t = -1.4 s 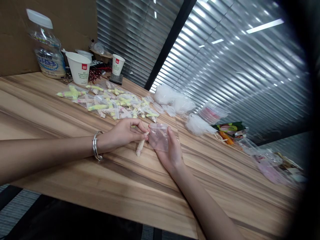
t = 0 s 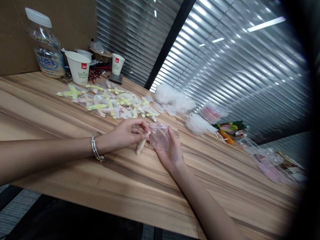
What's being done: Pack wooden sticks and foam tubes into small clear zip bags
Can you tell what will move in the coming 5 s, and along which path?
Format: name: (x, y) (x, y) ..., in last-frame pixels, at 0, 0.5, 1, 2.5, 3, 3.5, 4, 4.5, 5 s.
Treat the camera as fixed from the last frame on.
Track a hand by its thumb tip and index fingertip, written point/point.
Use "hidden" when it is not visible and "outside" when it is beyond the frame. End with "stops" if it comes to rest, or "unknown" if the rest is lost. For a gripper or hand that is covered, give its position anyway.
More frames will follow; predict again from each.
left hand: (151, 137)/(149, 134) (151, 136)/(148, 134) (150, 136)/(148, 133) (150, 138)/(145, 138) (150, 137)/(142, 138) (150, 137)/(143, 137) (150, 137)/(152, 131) (152, 143)/(152, 137) (152, 140)/(150, 131)

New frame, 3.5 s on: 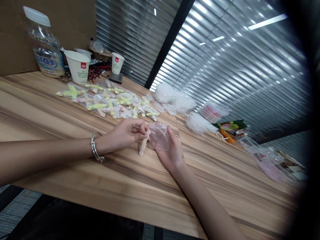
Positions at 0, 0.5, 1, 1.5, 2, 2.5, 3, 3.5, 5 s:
beige wooden stick: (144, 144) (143, 143) (143, 148) (145, 145) (146, 146) (147, 147) (150, 148) (151, 146) (150, 138)
left hand: (150, 136)/(143, 136) (150, 137)/(152, 130) (153, 143)/(152, 137) (152, 140)/(150, 130) (153, 139)/(148, 134) (154, 141)/(149, 137) (154, 142)/(148, 138) (154, 140)/(147, 138) (151, 131)/(145, 128)

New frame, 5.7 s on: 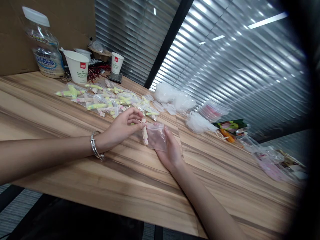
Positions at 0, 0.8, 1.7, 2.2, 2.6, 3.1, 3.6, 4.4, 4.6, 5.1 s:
beige wooden stick: (145, 132) (148, 129) hidden hidden hidden hidden (156, 130) (155, 123) (155, 124) (155, 128)
left hand: (146, 124)/(144, 118) (147, 125)/(148, 121) (145, 127)/(153, 127) (146, 130)/(156, 127) (148, 130)/(156, 127) (147, 133)/(159, 128) (150, 137)/(162, 128) (148, 133)/(157, 113) (148, 132)/(156, 113) (149, 131)/(154, 116)

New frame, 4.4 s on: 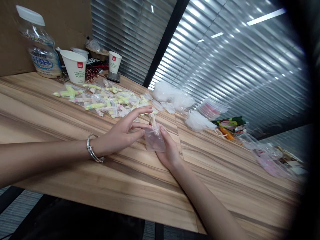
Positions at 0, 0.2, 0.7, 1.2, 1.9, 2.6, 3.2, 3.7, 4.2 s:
beige wooden stick: (154, 122) (153, 123) (154, 127) (154, 133) (155, 137) (155, 138) (154, 141) stops
left hand: (147, 132)/(156, 112) (147, 130)/(154, 112) (148, 130)/(153, 115) (148, 131)/(152, 117) (150, 135)/(156, 124) (147, 133)/(160, 125) (148, 136)/(158, 129) (150, 136)/(153, 133) (149, 136)/(149, 136)

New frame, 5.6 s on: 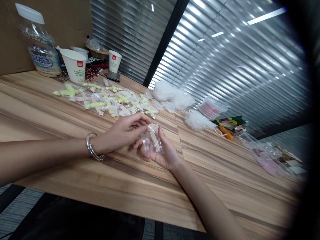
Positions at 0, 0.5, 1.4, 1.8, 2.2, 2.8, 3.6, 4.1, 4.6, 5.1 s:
small clear zip bag: (152, 140) (152, 149) (151, 160) (153, 161) (153, 159) (153, 159) (154, 162) (155, 156) (154, 152) (152, 150)
beige wooden stick: (154, 139) (155, 149) (156, 161) (157, 160) (156, 159) (156, 154) (156, 160) (157, 155) (154, 154) (153, 153)
left hand: (148, 128)/(153, 125) (148, 134)/(153, 134) (142, 155)/(150, 156) (144, 149)/(150, 153) (146, 148)/(150, 153) (146, 142)/(149, 146) (147, 148)/(144, 154) (148, 153)/(149, 147) (150, 144)/(150, 143) (147, 144)/(147, 142)
right hand: (159, 126)/(139, 136) (159, 125)/(138, 144) (150, 132)/(129, 147) (147, 136)/(131, 145) (152, 131)/(133, 144) (152, 129)/(134, 139) (151, 130)/(134, 142) (155, 128)/(141, 135) (157, 126)/(142, 135) (160, 126)/(146, 124)

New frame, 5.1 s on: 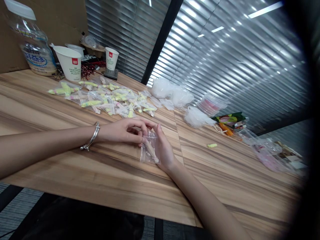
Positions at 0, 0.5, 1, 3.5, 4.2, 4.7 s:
small clear zip bag: (150, 148) (148, 150) (149, 153) (144, 156) stops
beige wooden stick: (151, 151) (149, 156) (150, 158) (144, 158) stops
yellow foam tube: (213, 145) (213, 145) (213, 145) (220, 113) (155, 129) (153, 130)
left hand: (145, 141)/(145, 140) (144, 143)/(141, 148) (144, 148)/(141, 150) (144, 145)/(141, 147) (144, 147)/(143, 148) (146, 147)/(144, 145)
right hand: (157, 124)/(144, 122) (154, 126)/(141, 124) (154, 126)/(142, 125) (206, 127)/(221, 117) (162, 124)/(162, 120) (155, 128)/(160, 117)

